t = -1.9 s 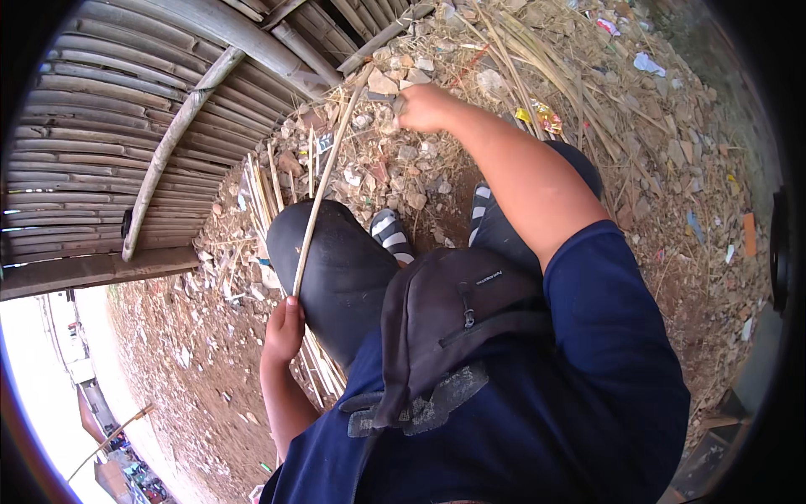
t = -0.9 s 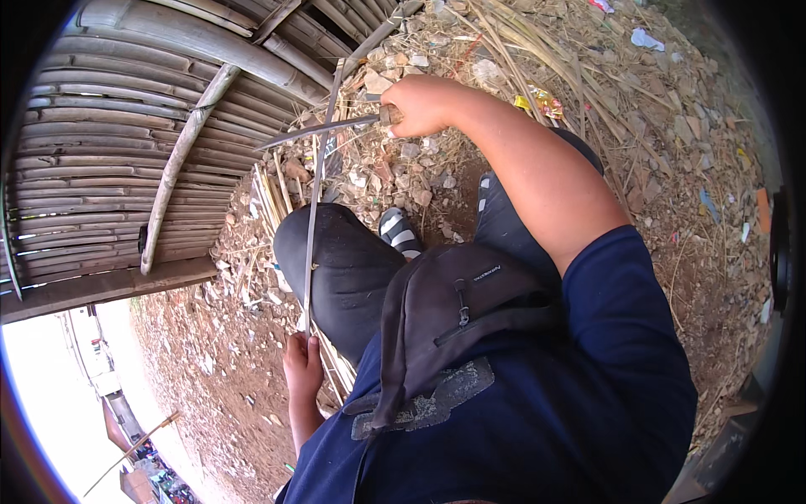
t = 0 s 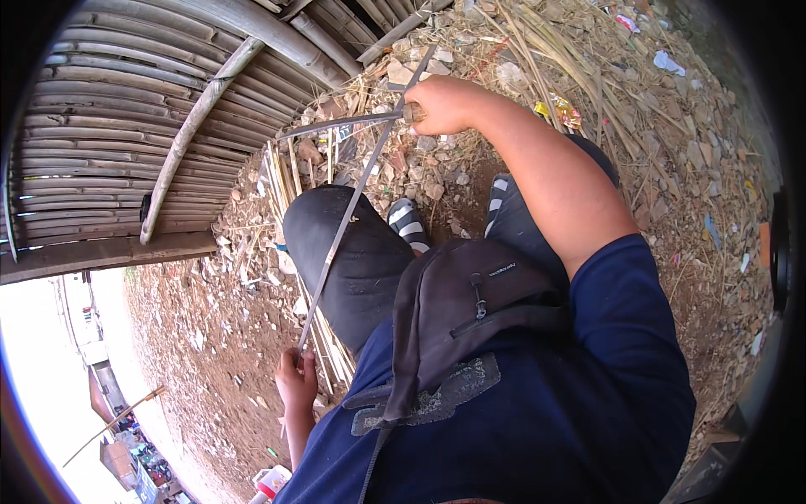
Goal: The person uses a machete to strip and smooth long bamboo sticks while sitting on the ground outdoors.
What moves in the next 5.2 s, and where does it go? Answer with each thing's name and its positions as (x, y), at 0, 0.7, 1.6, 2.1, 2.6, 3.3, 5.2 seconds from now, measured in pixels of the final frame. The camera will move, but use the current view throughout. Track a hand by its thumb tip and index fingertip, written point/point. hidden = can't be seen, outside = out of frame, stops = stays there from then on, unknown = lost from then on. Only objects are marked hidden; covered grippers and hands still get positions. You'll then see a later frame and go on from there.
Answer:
machete with wooden handle: (353, 121) (338, 157) (359, 100) (348, 104) (341, 123) (341, 163) (331, 193)
thin bamboo strip: (332, 252) (331, 236) (333, 230) (330, 218) (326, 214) (326, 216) (327, 224)
left hand: (308, 353)/(299, 353) (318, 307)/(324, 320) (316, 303)/(326, 320) (312, 302)/(325, 321) (311, 301)/(322, 322) (314, 301)/(325, 322) (320, 297)/(323, 312)
right hand: (417, 133)/(415, 109) (408, 158)/(398, 149) (421, 125)/(416, 118) (413, 128)/(410, 124) (409, 136)/(406, 131) (409, 151)/(404, 142) (400, 174)/(393, 173)

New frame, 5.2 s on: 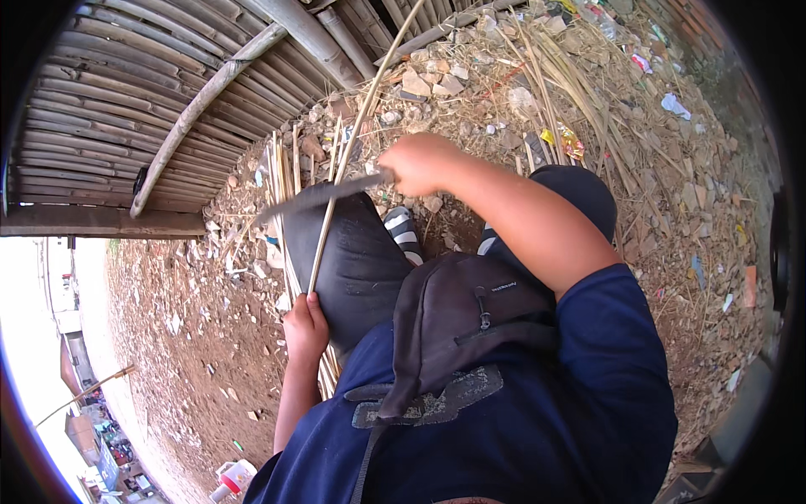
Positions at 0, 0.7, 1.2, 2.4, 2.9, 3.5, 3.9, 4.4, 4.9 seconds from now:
machete with wooden handle: (338, 190) (349, 123) (349, 141) (382, 59) (376, 63) (349, 131) (353, 148) (359, 125) (373, 106)
thin bamboo strip: (327, 220) (324, 211) (329, 225) (340, 228) (343, 229) (345, 229) (331, 228) stops
left hand: (312, 293)/(312, 309) (307, 292)/(308, 308) (311, 305)/(310, 321) (307, 333)/(308, 346) (319, 328)/(308, 323) (313, 314)/(314, 324) (312, 307)/(316, 323) stops
right hand: (409, 181)/(402, 179) (415, 148)/(409, 142) (418, 155)/(412, 149) (406, 118)/(407, 113) (402, 124)/(404, 118) (414, 143)/(410, 122) (422, 152)/(416, 137) (416, 158)/(424, 147) (426, 143)/(430, 134)

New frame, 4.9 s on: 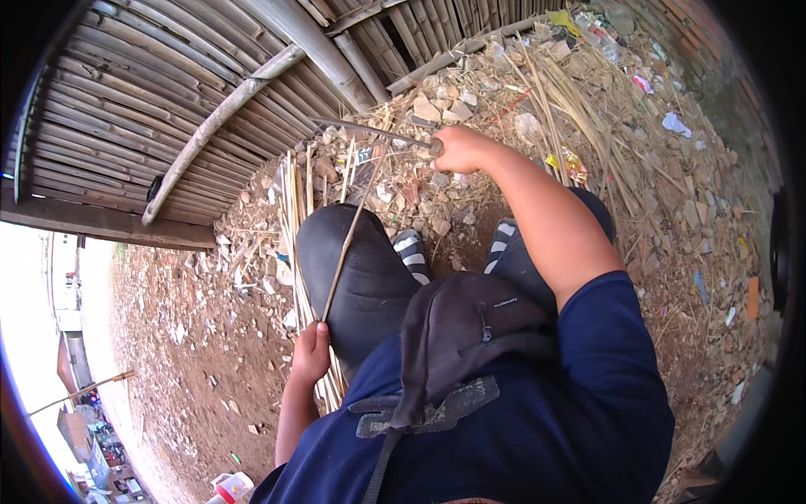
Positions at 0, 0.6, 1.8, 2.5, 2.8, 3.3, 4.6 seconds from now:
machete with wooden handle: (384, 134) (376, 180) (359, 205) (371, 179) (382, 159) (386, 183) (398, 181)
thin bamboo strip: (344, 252) (347, 240) (343, 241) (340, 235) (347, 234) (355, 246) (354, 255)
left hand: (323, 323)/(325, 338) (317, 320)/(326, 342) (315, 320)/(320, 332) (324, 320)/(322, 330) (319, 317)/(326, 335) (330, 316)/(330, 330) (335, 312)/(331, 322)
right hand: (434, 169)/(437, 161) (434, 186)/(438, 164) (423, 186)/(419, 180) (437, 182)/(433, 165) (446, 172)/(442, 156) (450, 184)/(447, 162) (455, 195)/(456, 175)

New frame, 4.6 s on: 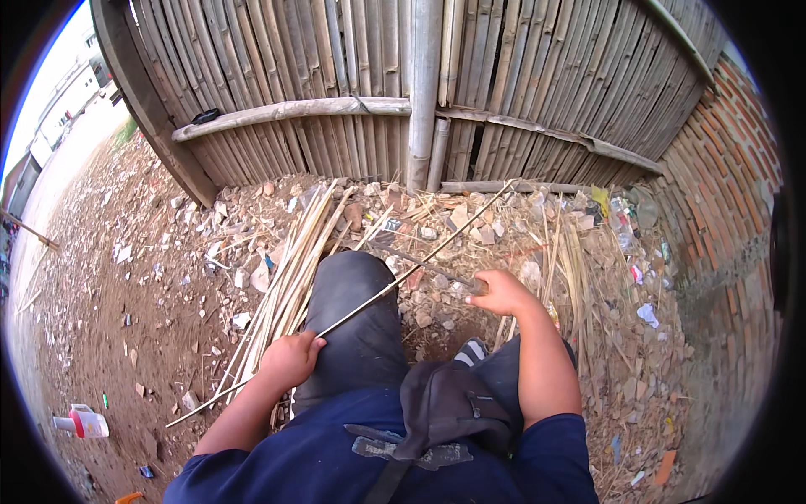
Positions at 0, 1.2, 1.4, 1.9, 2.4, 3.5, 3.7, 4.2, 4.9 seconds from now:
machete with wooden handle: (431, 267) (412, 263) (421, 265) (441, 247) (440, 278) (486, 223) (441, 241) (551, 209) (593, 198)
thin bamboo strip: (365, 305) (362, 295) (366, 294) (365, 293) (364, 293) (347, 301) (335, 303) (243, 279) hidden
left hand: (322, 342)/(310, 348) (312, 339)/(299, 345) (314, 338)/(301, 346) (314, 337)/(301, 345) (314, 338)/(300, 345) (279, 346)/(269, 349) (263, 349)/(255, 352) (214, 377)/(211, 384) (261, 389)/(251, 380)
right hand: (469, 302)/(475, 288) (455, 296)/(455, 287) (458, 299)/(459, 294) (466, 286)/(473, 278) (463, 297)/(466, 286) (501, 270)/(506, 264) (483, 282)/(487, 276) (529, 247)/(535, 251) (571, 244)/(582, 244)

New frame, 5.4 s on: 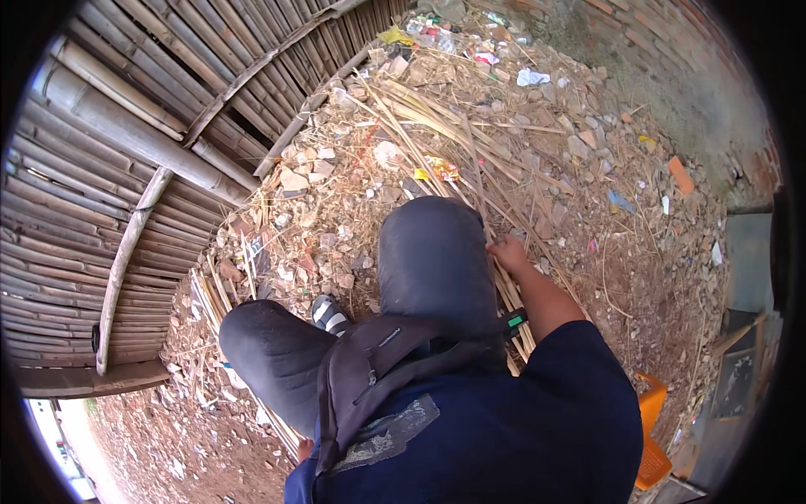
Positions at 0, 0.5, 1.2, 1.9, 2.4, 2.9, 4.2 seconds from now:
machete with wooden handle: (481, 189) (480, 200) (495, 187) (455, 144) (403, 224) (330, 139) (258, 251)
wider bamboo strip: hidden hidden (485, 224) (389, 139) (317, 285) (275, 308) (270, 317)
left hand: (314, 434)/(308, 434) (309, 440)/(305, 439) (310, 424)/(312, 420) (217, 301)/(187, 286) (233, 310)/(216, 298) (264, 394)/(268, 409) (277, 397)/(280, 410)
right hand: (489, 246)/(501, 237) (477, 267)/(484, 262) (515, 259)/(517, 248) (522, 215)/(515, 205) (492, 265)/(475, 255) (361, 178)/(372, 146) (312, 247)/(310, 236)

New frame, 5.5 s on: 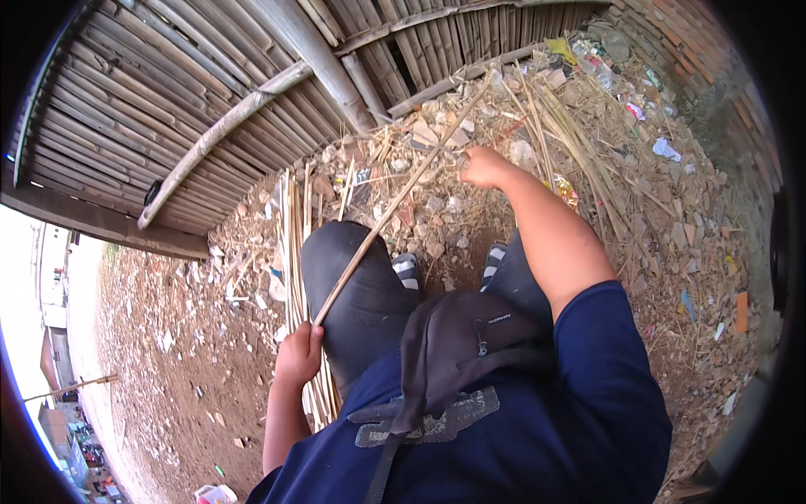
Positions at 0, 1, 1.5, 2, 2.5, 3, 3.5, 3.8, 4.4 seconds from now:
machete with wooden handle: (431, 149) (430, 133) (430, 123) (415, 151) (427, 131) (423, 156) (416, 182) (419, 166) (424, 161)
left hand: (318, 327)/(310, 340) (332, 343)/(326, 357) stops
right hand: (456, 172)/(463, 161) (457, 173)/(464, 163) (459, 170)/(464, 157) (450, 188)/(456, 177) (458, 175)/(460, 167) (448, 190)/(452, 177) (446, 205)/(445, 188) (450, 189)/(453, 177) (452, 186)/(453, 169)

